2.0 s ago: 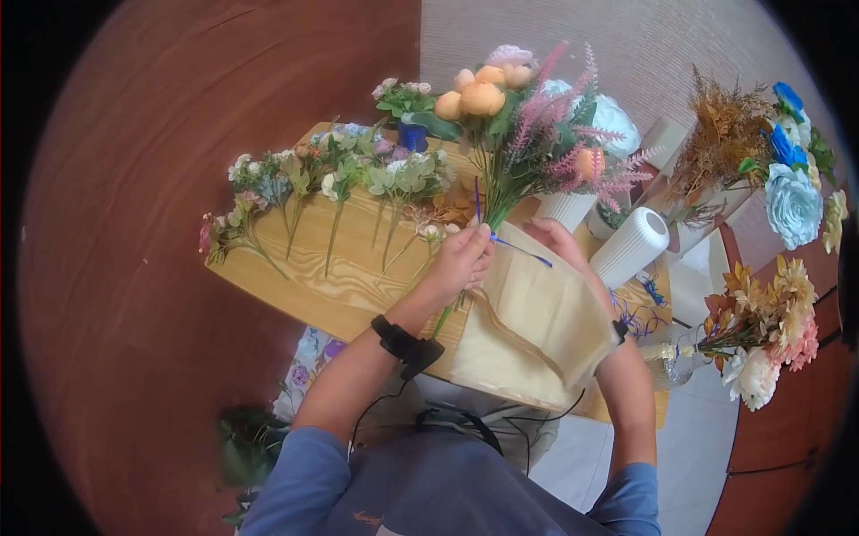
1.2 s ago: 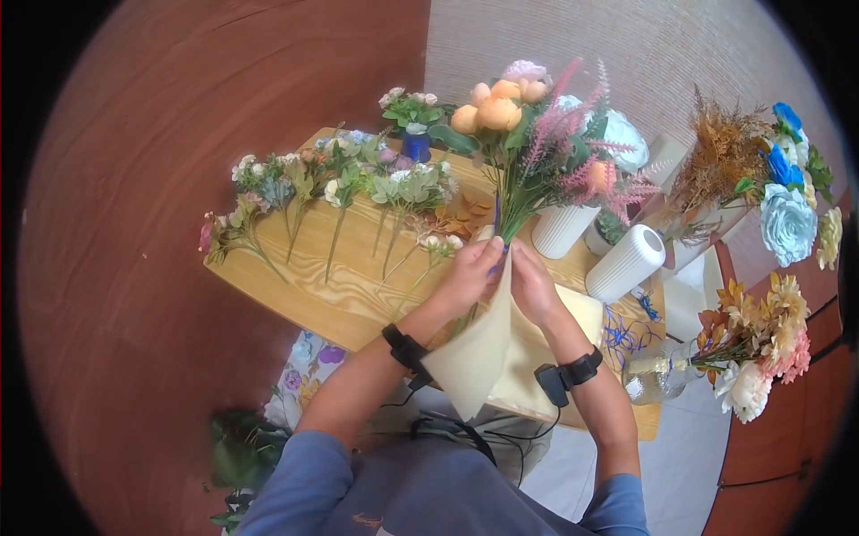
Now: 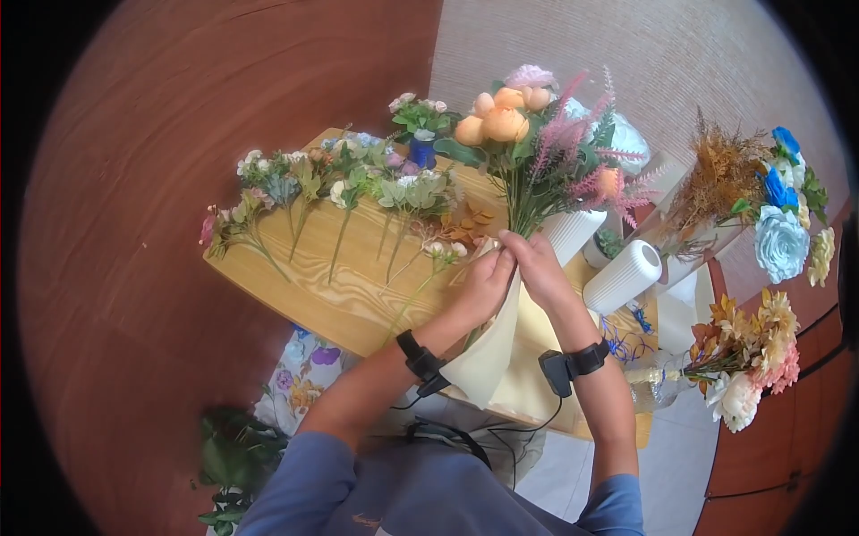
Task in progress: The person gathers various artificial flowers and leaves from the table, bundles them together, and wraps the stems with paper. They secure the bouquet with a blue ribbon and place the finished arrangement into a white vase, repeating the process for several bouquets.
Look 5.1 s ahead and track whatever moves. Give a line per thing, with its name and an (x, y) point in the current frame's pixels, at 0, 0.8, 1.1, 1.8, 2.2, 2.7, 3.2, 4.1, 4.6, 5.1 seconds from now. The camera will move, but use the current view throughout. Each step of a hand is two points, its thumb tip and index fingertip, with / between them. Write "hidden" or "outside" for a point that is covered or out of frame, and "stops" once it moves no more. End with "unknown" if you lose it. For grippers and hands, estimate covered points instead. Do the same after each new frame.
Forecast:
mixed pastel flower bouquet: (537, 158) (544, 151) (547, 150) (554, 160) (541, 142) (551, 140) (572, 138) (553, 129) (554, 134) (555, 123)
cream wrapping paper sheet: (489, 342) (492, 328) (494, 328) (504, 336) (457, 297) (452, 276) (445, 278) (453, 269) (462, 262) (466, 258)
left hand: (510, 249)/(522, 255) (495, 249)/(480, 236) (513, 269)/(509, 251) (514, 270)/(520, 258) (471, 259)/(496, 251) (432, 248)/(471, 239) (438, 240)/(476, 235) (473, 235)/(502, 246) (489, 234)/(511, 252) (492, 244)/(505, 266)
right hand: (505, 234)/(495, 245) (515, 230)/(499, 234) (518, 224)/(501, 223) (516, 226)/(500, 232) (538, 222)/(504, 221) (505, 225)/(500, 224) (516, 219)/(494, 220) (494, 217)/(496, 219) (504, 202)/(501, 212) (502, 191)/(497, 178)

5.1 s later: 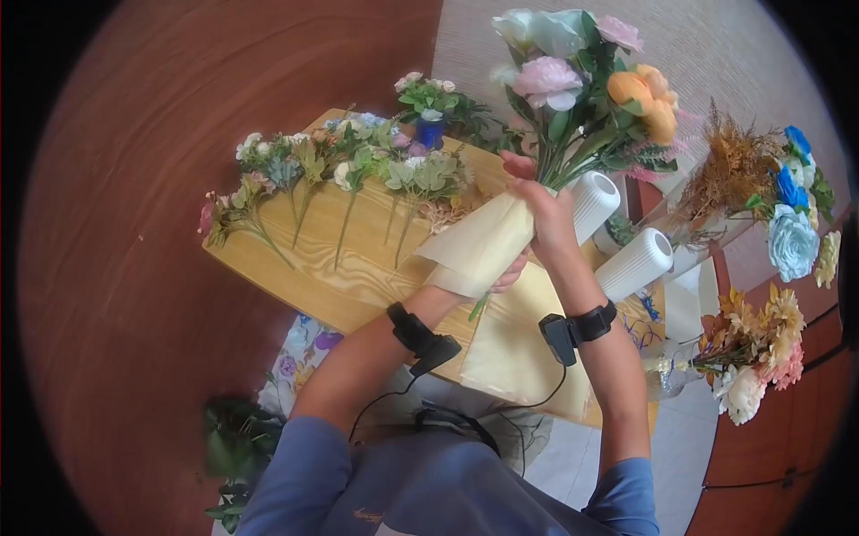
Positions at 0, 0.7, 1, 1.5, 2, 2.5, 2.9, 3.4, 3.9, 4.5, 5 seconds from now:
mixed pastel flower bouquet: (577, 107) (591, 108) (596, 104) (580, 96) (594, 117) (587, 123) (577, 107) (563, 110) (566, 121) (531, 118) (522, 119)
cream wrapping paper sheet: (483, 244) (490, 228) (496, 216) (502, 219) (524, 243) (525, 253) (522, 248) (503, 232) (501, 228) (499, 239) (487, 244)
left hand: (509, 230)/(523, 253) (505, 241)/(525, 225) (508, 227)/(518, 224) (484, 215)/(497, 236) (478, 224)/(486, 241) (470, 231)/(476, 238) (482, 237)/(484, 235) (475, 232)/(470, 225) (481, 232)/(466, 213) (479, 223)/(474, 221) (471, 221)/(471, 215)
right hand: (522, 175)/(515, 161) (534, 159)/(529, 154) (537, 151)/(532, 149) (520, 170)/(524, 160) (538, 207)/(539, 217) (540, 219)/(536, 228) (536, 207)/(531, 213) (506, 173)/(508, 188) (503, 180)/(510, 199) (517, 216)/(529, 232) (514, 218)/(517, 237)

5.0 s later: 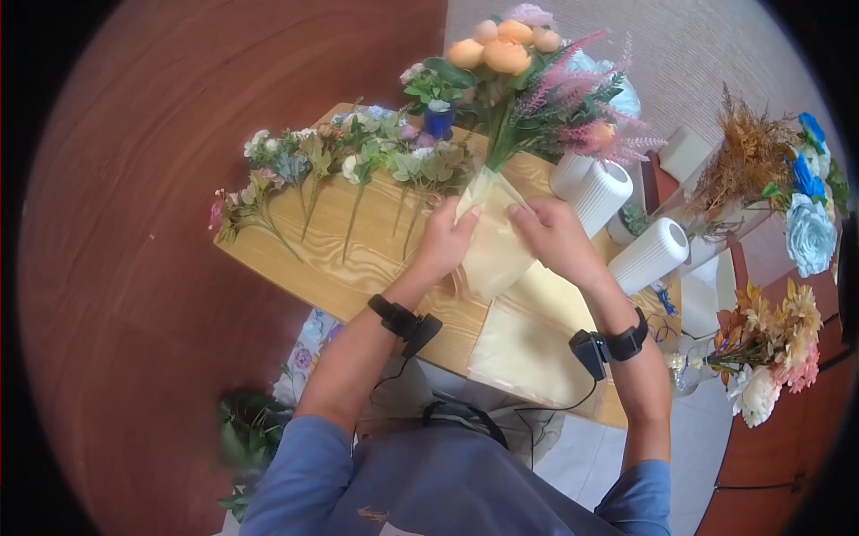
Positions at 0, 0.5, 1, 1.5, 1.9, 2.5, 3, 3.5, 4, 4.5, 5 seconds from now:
mixed pastel flower bouquet: (523, 105) (531, 77) (555, 76) (572, 92) (576, 82) (551, 60) (539, 79) (510, 70) (534, 63) (559, 65) (502, 52)
cream wrapping paper sheet: (491, 234) (474, 216) (464, 218) (468, 222) (463, 166) (497, 201) (503, 212) (494, 207) (473, 220) (480, 212) (477, 214)
left hand: (476, 211)/(476, 205) (477, 201)/(510, 219) (481, 202)/(518, 226) (481, 202)/(505, 220) (478, 198)/(468, 170) (489, 196)/(490, 181) (490, 207)/(491, 196) (492, 210)/(501, 199) (491, 216)/(504, 238) (453, 180)/(464, 182) (497, 191)/(490, 165)
right hand: (517, 207)/(522, 226) (520, 162)/(503, 179) (520, 154)/(509, 173) (521, 159)/(513, 174) (510, 131)/(510, 148) (532, 158)/(544, 152) (522, 195)/(522, 206) (539, 182)/(524, 189) (496, 179)/(496, 181) (503, 157)/(509, 159) (478, 154)/(491, 162)

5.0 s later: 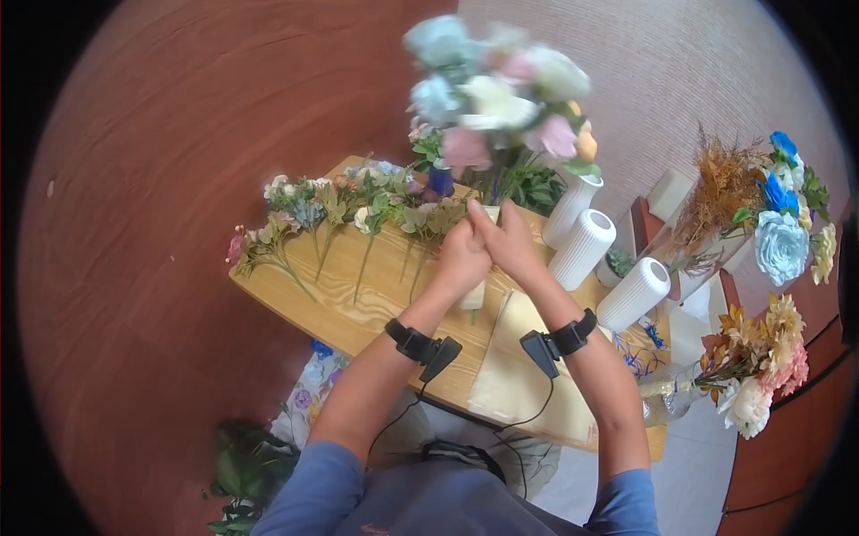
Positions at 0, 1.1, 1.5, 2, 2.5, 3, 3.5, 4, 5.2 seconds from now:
mixed pastel flower bouquet: (499, 121) (428, 142) (421, 150) (434, 169) (442, 161) (434, 185) (474, 163) (471, 164) (488, 168)
cream wrapping paper sheet: (478, 261) (495, 276) (500, 265) (494, 280) (500, 281) (502, 287) (516, 269) (514, 271) (503, 282)
left hand: (495, 241)/(488, 218) (491, 211)/(490, 236) (507, 211)/(502, 234) (503, 226)/(495, 247) (513, 233)/(499, 248) (500, 233)/(496, 247) (533, 267)/(537, 257) (535, 258)/(534, 270) (528, 258)/(513, 267)
right hand: (478, 209)/(490, 216) (489, 307)/(496, 307) (486, 278)/(495, 253) (483, 306)/(490, 303) (485, 297)/(489, 298) (493, 290)/(500, 280) (505, 297)/(497, 279) (501, 302)/(500, 294) (647, 344)/(647, 340)

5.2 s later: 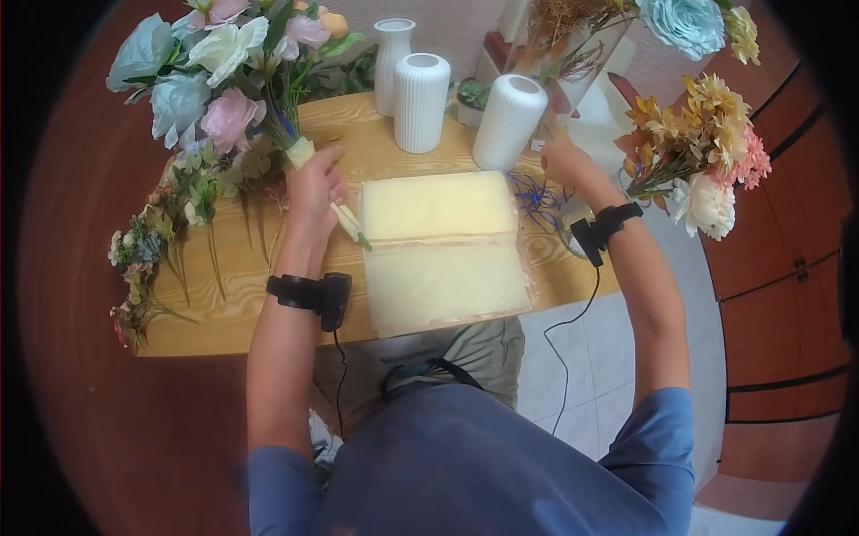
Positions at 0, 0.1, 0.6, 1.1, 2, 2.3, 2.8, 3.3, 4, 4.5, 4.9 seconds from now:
mixed pastel flower bouquet: (235, 87) (236, 91) (234, 109) (239, 111) (233, 95) (257, 81) (293, 57) (285, 59) (309, 52) (373, 39) (346, 35)
cream wrapping paper sheet: (322, 190) (323, 192) (316, 203) (323, 208) (330, 207) (354, 198) (373, 196) (360, 200) stops
blue ribbon piece: hidden hidden hidden (557, 131) (531, 85) (446, 103) (409, 171) (395, 182) (393, 171) (369, 215) (347, 196)
left hand: (337, 147)/(322, 167) (335, 149)/(321, 171) (328, 164)/(316, 183) (335, 166)/(324, 182) (339, 153)/(324, 178) (361, 138)/(365, 163) (400, 160)/(387, 175) (386, 170)/(367, 180) (387, 167)/(376, 178) (399, 190)/(405, 183) (396, 187)/(395, 180)
right hand: (550, 169)/(549, 165) (548, 174)/(549, 169) (539, 164)/(545, 160) (563, 110)/(565, 110) (551, 32)/(546, 24) (463, 79)/(458, 69) (425, 150)/(415, 141) (406, 163)/(390, 145) (389, 148)/(387, 155) (357, 175)/(375, 170) (346, 170)/(371, 163)

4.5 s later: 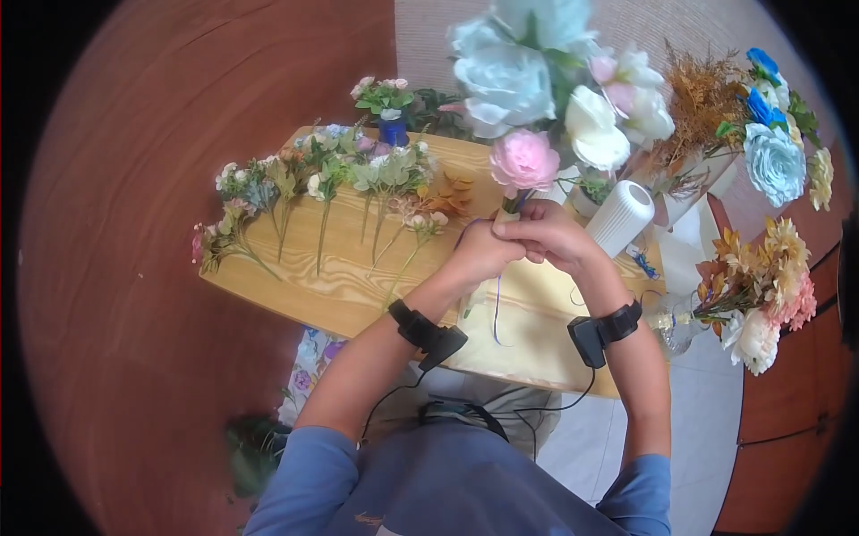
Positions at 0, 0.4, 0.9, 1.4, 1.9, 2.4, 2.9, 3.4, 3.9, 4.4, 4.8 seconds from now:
mixed pastel flower bouquet: (548, 121) (530, 109) (553, 107) (548, 104) (556, 102) (555, 105) (490, 89) (520, 103) (540, 116) (567, 123) (511, 99)
cream wrapping paper sheet: (494, 248) (491, 250) (497, 249) (498, 248) (500, 251) (502, 249) (462, 233) (474, 224) (495, 207) (514, 228) (479, 238)
blue ribbon piece: (497, 261) (487, 239) (487, 236) (475, 247) (504, 240) (516, 249) (485, 210) (483, 213) (518, 205) (496, 232) (474, 215)
left hand: (526, 251)/(533, 247) (528, 248)/(527, 242) (527, 250)/(534, 253) (527, 247)/(511, 257) (505, 234)/(516, 254) (507, 225)/(518, 256) (472, 208)/(475, 232) (493, 212)/(492, 231) (498, 238)/(494, 234) (522, 235)/(516, 252) (493, 213)/(492, 243)
right hand: (502, 227)/(515, 228) (496, 219)/(516, 221) (507, 223)/(504, 224) (494, 214)/(489, 214) (503, 200)/(500, 217) (513, 187)/(498, 222) (511, 205)/(522, 225) (496, 204)/(507, 227) (453, 221)/(464, 231) (361, 276)/(387, 268) (516, 204)/(524, 223)

